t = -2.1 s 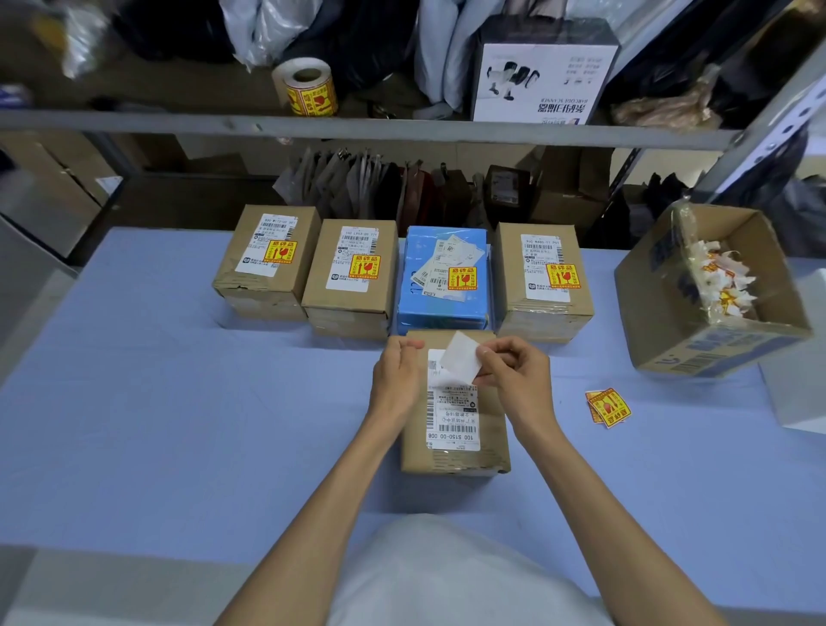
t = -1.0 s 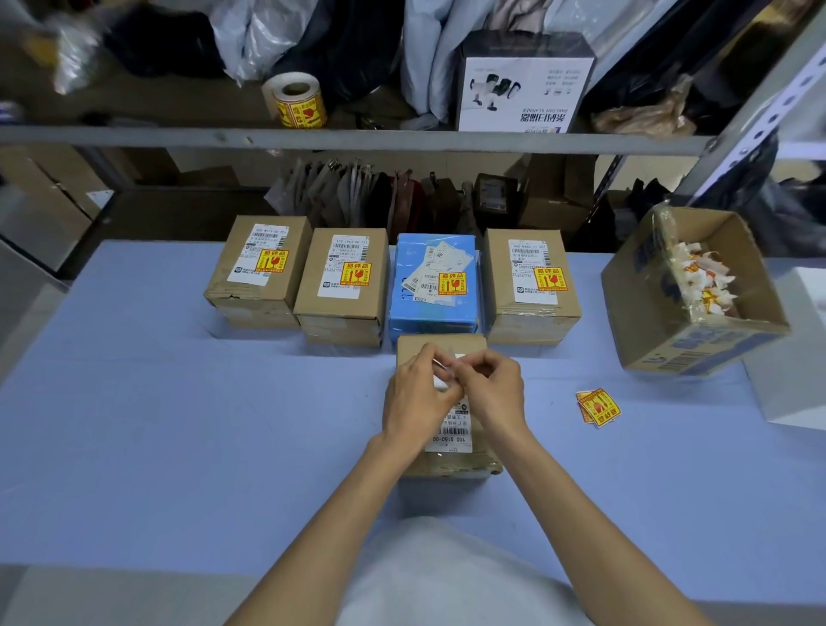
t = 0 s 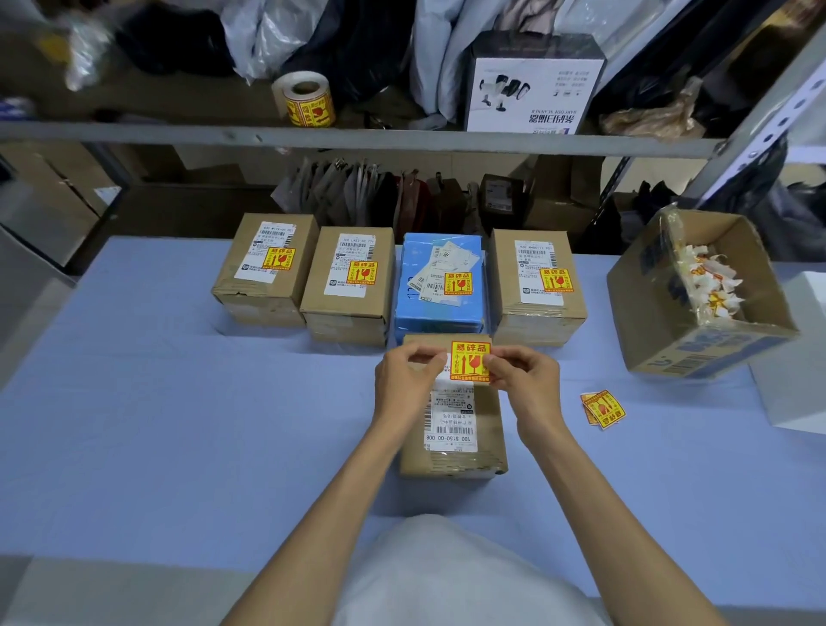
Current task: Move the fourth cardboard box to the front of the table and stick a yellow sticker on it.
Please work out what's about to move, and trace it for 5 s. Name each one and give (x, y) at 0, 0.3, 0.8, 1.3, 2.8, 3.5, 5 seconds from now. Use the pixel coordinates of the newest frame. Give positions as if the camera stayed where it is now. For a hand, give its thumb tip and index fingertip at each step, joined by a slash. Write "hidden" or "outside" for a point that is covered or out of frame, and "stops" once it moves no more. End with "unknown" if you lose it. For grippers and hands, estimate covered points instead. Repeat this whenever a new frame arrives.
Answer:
yellow fragile sticker: (470, 361) (469, 370) (470, 400) (475, 403) (467, 417) (473, 415) (474, 414)
left hand: (442, 351)/(442, 347) (450, 360)/(448, 363) (454, 400)/(454, 401) (458, 402)/(457, 401) (467, 420)/(465, 401) (464, 432)/(456, 402) (474, 335)/(469, 329)
right hand: (486, 356)/(486, 353) (486, 365)/(485, 362) (487, 397)/(485, 391) (492, 408)/(492, 393) (471, 419)/(468, 400) (486, 413)/(483, 396) (470, 347)/(468, 333)

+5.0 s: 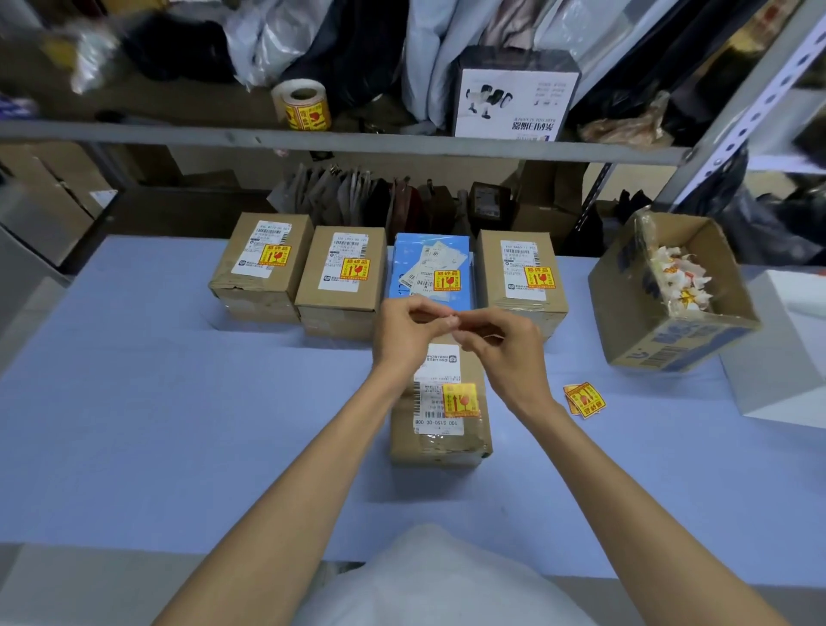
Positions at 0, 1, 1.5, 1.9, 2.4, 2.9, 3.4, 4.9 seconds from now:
white sticker backing paper: hidden (479, 306) (489, 300) (504, 304) (516, 299) hidden hidden hidden
left hand: (461, 321)/(455, 314) (481, 310)/(482, 304) (491, 298)/(483, 287) (500, 301)/(503, 297) (511, 298)/(518, 292) (587, 296)/(591, 297) (652, 277)/(653, 277) (433, 374)/(395, 357)
right hand: (456, 331)/(454, 317) (481, 304)/(485, 299) (491, 297)/(491, 287) (507, 304)/(511, 293) (516, 299)/(517, 286) (596, 282)/(598, 287) (673, 296)/(677, 289) (463, 385)/(479, 349)

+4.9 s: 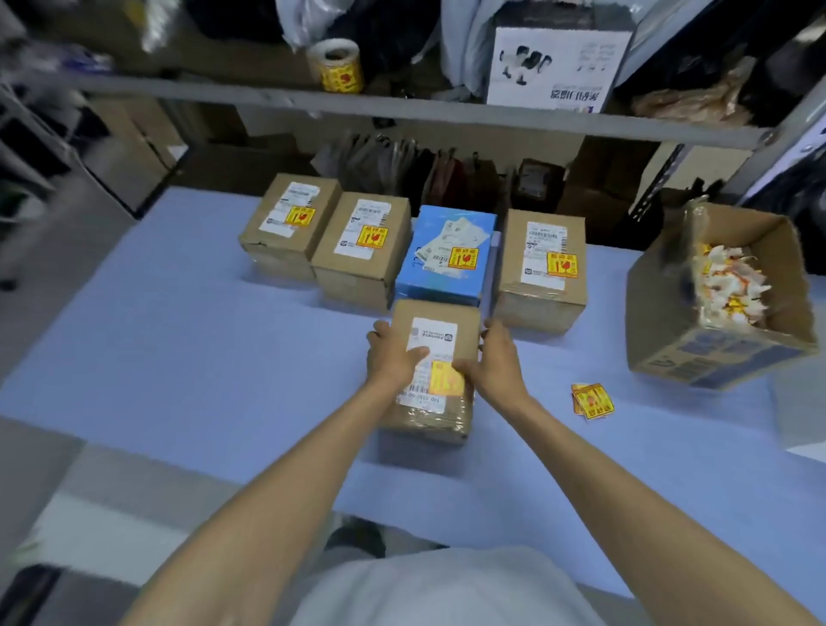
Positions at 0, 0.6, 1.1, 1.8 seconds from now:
brown cardboard box with white shipping label: (431, 368) (374, 372) (194, 344) (168, 207)
yellow fragile sticker: (447, 378) (394, 381) (214, 346) (182, 213)
left hand: (425, 350)/(392, 328) (361, 377)/(342, 346) (186, 354)/(167, 333) (160, 215)/(152, 202)
right hand: (452, 365)/(476, 332) (391, 382)/(403, 346) (219, 349)/(227, 324) (192, 228)/(208, 200)

